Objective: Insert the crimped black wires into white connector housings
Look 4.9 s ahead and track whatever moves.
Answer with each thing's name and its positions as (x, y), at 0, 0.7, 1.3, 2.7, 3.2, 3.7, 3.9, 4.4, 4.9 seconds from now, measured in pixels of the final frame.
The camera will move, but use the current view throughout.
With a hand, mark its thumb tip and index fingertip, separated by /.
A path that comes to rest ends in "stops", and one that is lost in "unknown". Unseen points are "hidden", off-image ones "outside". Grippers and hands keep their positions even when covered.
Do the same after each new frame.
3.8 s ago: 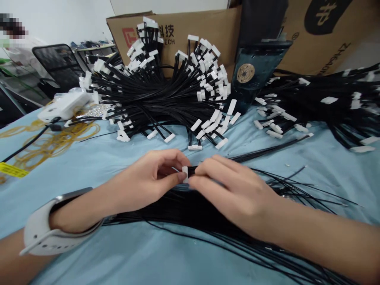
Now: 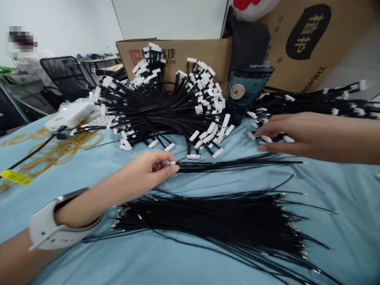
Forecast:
white connector housing with attached black wires: (173, 165) (174, 174) (176, 184) (179, 182) (180, 184) stops
crimped black wire: hidden (211, 201) (214, 186) (197, 185) (195, 184) (197, 185) (194, 191) stops
left hand: (183, 166)/(175, 175) (185, 172)/(178, 177) (187, 176)/(183, 183) (184, 177)/(184, 187) (185, 179)/(187, 189) (185, 176)/(188, 186) (186, 177)/(188, 187) stops

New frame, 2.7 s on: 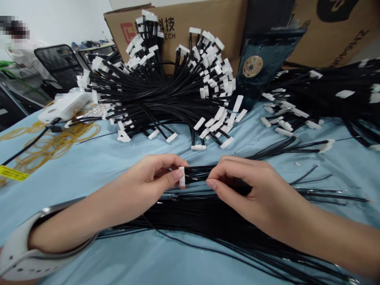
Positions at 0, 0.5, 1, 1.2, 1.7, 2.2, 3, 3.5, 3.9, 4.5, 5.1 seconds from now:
white connector housing with attached black wires: (182, 177) (184, 179) (184, 178) (185, 179) (185, 180) (186, 180) (189, 179) (178, 171) stops
crimped black wire: (203, 180) (200, 179) (203, 181) (200, 187) (199, 188) (199, 188) hidden hidden hidden hidden hidden
crimped black wire: hidden hidden hidden hidden hidden hidden hidden (207, 189) (213, 182) (217, 178) (224, 171)
left hand: (188, 171)/(188, 182) (189, 174)/(192, 185) (189, 170)/(192, 181) (190, 171)/(193, 183) (191, 174)/(193, 186) (191, 173)/(195, 183) (194, 177)/(199, 183) (186, 169)/(187, 174) (185, 168)/(187, 169) (184, 168)/(185, 170) (183, 167)/(184, 171)
right hand: (213, 180)/(213, 191) (211, 180)/(212, 190) (216, 181)/(209, 183) (211, 187)/(206, 194) (211, 186)/(209, 196) (210, 187)/(208, 197) (203, 206)/(203, 208) (222, 188)/(208, 196) (225, 181)/(221, 193) (225, 179)/(230, 193) (233, 171)/(244, 184)

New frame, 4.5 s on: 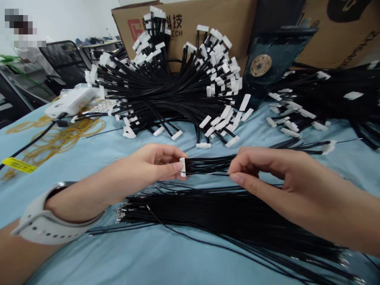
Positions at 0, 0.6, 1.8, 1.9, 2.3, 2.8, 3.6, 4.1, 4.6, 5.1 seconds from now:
white connector housing with attached black wires: (183, 167) (182, 167) (182, 167) (183, 169) (189, 175) (193, 175) (193, 168) (190, 172) stops
crimped black wire: (224, 175) (231, 168) (226, 165) (224, 167) (210, 174) (210, 174) (214, 171) (209, 176) stops
left hand: (190, 164)/(191, 166) (190, 164)/(190, 168) (190, 166)/(192, 168) (192, 167)/(192, 170) (199, 172)/(201, 175) (201, 172)/(204, 175) (200, 166)/(202, 167) (195, 170)/(199, 173) (198, 172)/(201, 173) (199, 172)/(200, 172)
right hand: (233, 175)/(237, 190) (240, 168)/(252, 182) (245, 166)/(234, 170) (243, 170)/(232, 171) (226, 175)/(219, 183) (223, 174)/(218, 181) (230, 173)/(224, 179) (226, 178)/(215, 180) (231, 179)/(217, 185) (229, 178)/(218, 186)

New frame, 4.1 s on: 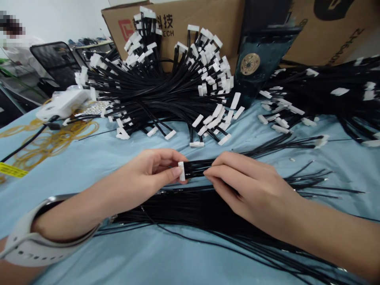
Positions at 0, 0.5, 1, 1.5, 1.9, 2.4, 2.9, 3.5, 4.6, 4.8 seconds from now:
white connector housing with attached black wires: (182, 171) (183, 174) (182, 173) (186, 178) (180, 171) (178, 170) stops
crimped black wire: hidden hidden hidden hidden hidden (218, 189) (217, 186) (204, 185) (213, 173) (212, 172)
left hand: (186, 169)/(191, 171) (189, 171)/(192, 172) (189, 171)/(192, 171) (193, 177)/(200, 181) (188, 170)/(191, 173) (188, 168)/(187, 170) (184, 170)/(185, 169) (186, 170)/(187, 170) (184, 170)/(185, 167) (185, 169)/(185, 167)
right hand: (216, 176)/(206, 178) (221, 176)/(208, 183) (219, 176)/(208, 184) (213, 177)/(206, 184) (206, 203)/(210, 207) (233, 186)/(227, 198) (234, 180)/(222, 192) (214, 186)/(210, 194) (221, 177)/(222, 187) (226, 172)/(221, 181)

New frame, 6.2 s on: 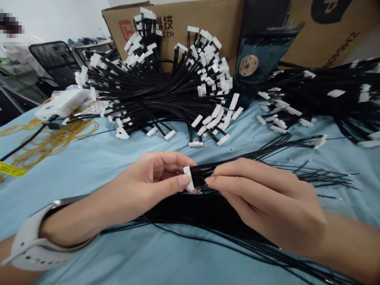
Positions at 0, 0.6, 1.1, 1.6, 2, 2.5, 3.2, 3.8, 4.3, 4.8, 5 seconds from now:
crimped black wire: (202, 181) (202, 172) (201, 171) (200, 174) (200, 173) (199, 175) (197, 181) (199, 178) (198, 171) (196, 176) (197, 176)
left hand: (196, 176)/(200, 175) (193, 174)/(199, 169) (192, 173)/(199, 168) (190, 176)/(198, 170) (189, 176)/(199, 169) (188, 177)/(199, 172) (193, 181)/(208, 178) (195, 180)/(200, 173) (194, 176)/(196, 170) (194, 178)/(201, 174) (195, 179)/(204, 177)
right hand: (223, 182)/(210, 189) (218, 173)/(206, 175) (215, 176)/(207, 176) (217, 177)/(212, 183) (217, 178)/(211, 183) (219, 180)/(209, 184) (214, 181)/(203, 186) (219, 180)/(204, 184) (217, 176)/(205, 178) (213, 177)/(203, 180) (211, 176)/(205, 182)

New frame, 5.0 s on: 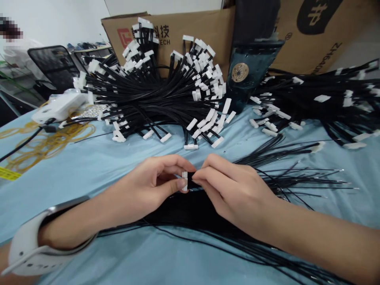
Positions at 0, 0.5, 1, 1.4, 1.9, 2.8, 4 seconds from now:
white connector housing with attached black wires: (185, 180) (182, 178) (182, 178) (181, 178) (173, 171) (172, 173) (176, 178)
left hand: (188, 181)/(197, 178) (187, 176)/(192, 171) (188, 176)/(190, 170) (188, 175)/(190, 172) (181, 168)/(181, 163) (179, 170)/(181, 167) (181, 175)/(188, 171)
right hand: (204, 177)/(199, 183) (206, 198)/(204, 204) (214, 189)/(201, 198) (206, 201)/(193, 206) (219, 176)/(204, 177) (215, 178)/(211, 183) (211, 176)/(208, 180)

